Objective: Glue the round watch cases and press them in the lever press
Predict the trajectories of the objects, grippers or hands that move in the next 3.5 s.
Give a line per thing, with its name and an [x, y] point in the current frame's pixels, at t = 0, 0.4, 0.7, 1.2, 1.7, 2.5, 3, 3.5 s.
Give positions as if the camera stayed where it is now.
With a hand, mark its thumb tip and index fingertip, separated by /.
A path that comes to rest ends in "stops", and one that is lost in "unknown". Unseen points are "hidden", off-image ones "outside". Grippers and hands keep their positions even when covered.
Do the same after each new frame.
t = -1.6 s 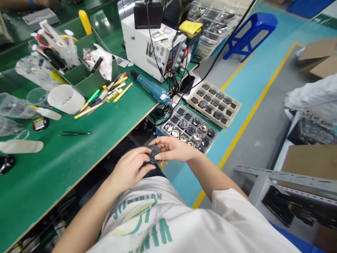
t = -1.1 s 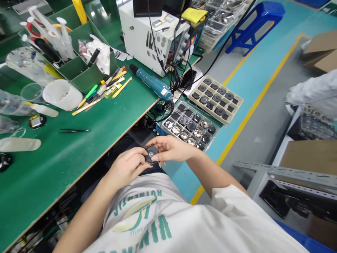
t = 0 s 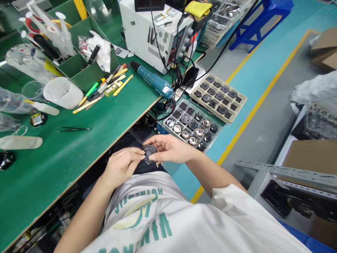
round dark grey watch case: [149, 153] [148, 153] [148, 153] [148, 153] [145, 150] [143, 147] [163, 136] [182, 115]
left hand: [140, 156]/[141, 161] [139, 156]/[139, 161] [139, 155]/[139, 156] [138, 153]/[135, 153] [136, 149]/[129, 149] [135, 148]/[139, 146] [133, 156]/[134, 158] [133, 172]/[131, 176]
right hand: [149, 159]/[143, 147] [149, 159]/[142, 147] [149, 159]/[143, 146] [148, 157]/[143, 145] [143, 157]/[140, 143] [142, 153]/[139, 142] [160, 139]/[161, 131] [176, 111]/[180, 109]

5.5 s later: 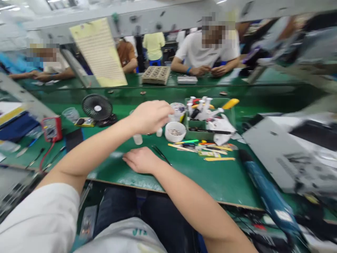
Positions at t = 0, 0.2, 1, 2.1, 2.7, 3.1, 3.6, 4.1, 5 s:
round metal watch case with black screen: hidden hidden [31, 248] outside outside [114, 154] [117, 152] [120, 151] [120, 153]
left hand: [168, 117]/[172, 114] [129, 179]/[139, 179] [15, 225]/[7, 227] [21, 248]/outside [17, 211]/[11, 223] [110, 153]/[113, 148] [123, 158]/[113, 145] [129, 160]/[111, 138] [125, 163]/[105, 141]
right hand: [123, 159]/[126, 161] [122, 160]/[123, 163] [108, 165]/[111, 162] [109, 169]/[111, 164] [112, 168]/[113, 166] [116, 143]/[110, 152] [109, 162]/[117, 146] [122, 139]/[116, 151] [121, 144]/[116, 152]

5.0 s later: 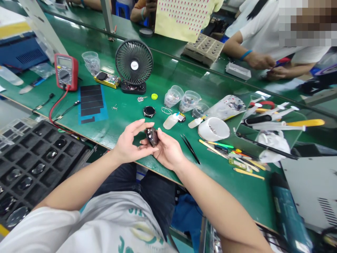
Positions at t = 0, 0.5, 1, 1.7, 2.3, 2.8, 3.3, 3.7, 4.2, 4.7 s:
round metal watch case with black screen: [152, 137] [153, 139] [153, 140] [153, 134] [159, 133] [157, 136] [164, 138] [163, 139] [161, 139] [166, 136]
left hand: [156, 150]/[145, 119] [156, 152]/[146, 121] [156, 149]/[148, 121] [155, 146]/[150, 127] [150, 149]/[146, 126] [152, 150]/[153, 125] [151, 153]/[154, 129] [150, 154]/[152, 129] [151, 151]/[155, 131] [152, 150]/[153, 127]
right hand: [155, 126]/[147, 134] [151, 130]/[146, 137] [154, 128]/[143, 136] [158, 135]/[152, 124] [165, 133]/[158, 121] [158, 137]/[152, 124] [154, 143]/[158, 132] [153, 146]/[157, 133] [154, 147]/[156, 133] [158, 144]/[163, 129]

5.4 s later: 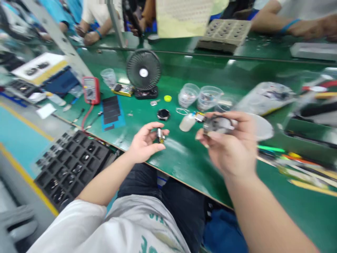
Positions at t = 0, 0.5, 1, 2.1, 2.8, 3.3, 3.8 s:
round metal watch case with black screen: [218, 126] hidden hidden [178, 145] [44, 57] [56, 56] [23, 39]
black watch back with yellow battery: [160, 136] [150, 122] [145, 125] [156, 141] stops
left hand: [164, 148]/[160, 126] [148, 130]/[148, 114] [148, 135]/[145, 117] [167, 135]/[164, 132] [41, 60]/[39, 58] [56, 51]/[51, 54] [84, 71]/[86, 74]

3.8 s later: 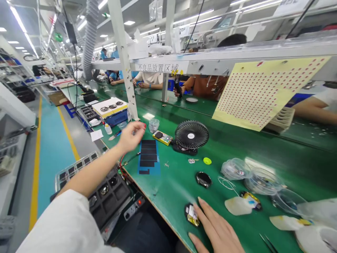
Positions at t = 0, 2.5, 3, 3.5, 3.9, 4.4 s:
black watch back with yellow battery: [192, 214] [208, 205] [213, 208] [220, 212] [230, 218] [231, 218]
right hand: [194, 232]/[191, 203] [196, 221]/[204, 212] unknown

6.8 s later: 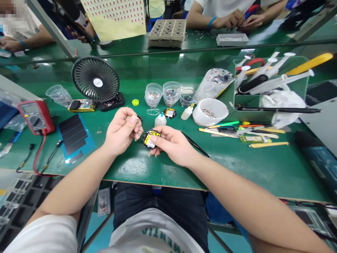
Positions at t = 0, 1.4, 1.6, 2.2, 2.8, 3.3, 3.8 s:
black watch back with yellow battery: [152, 139] [158, 132] [160, 128] [161, 128] [157, 132] [157, 130] [149, 140]
left hand: [140, 116]/[133, 117] [134, 118]/[135, 126] [132, 119]/[130, 128] [152, 135]/[151, 139] [139, 182]/[140, 181] [156, 133]/[155, 131] [144, 90]/[139, 91]
right hand: [145, 137]/[148, 136] [153, 129]/[157, 129] [155, 125]/[160, 126] [158, 124]/[161, 125] [152, 128]/[158, 128] [154, 129]/[158, 127] [142, 141]/[148, 137]

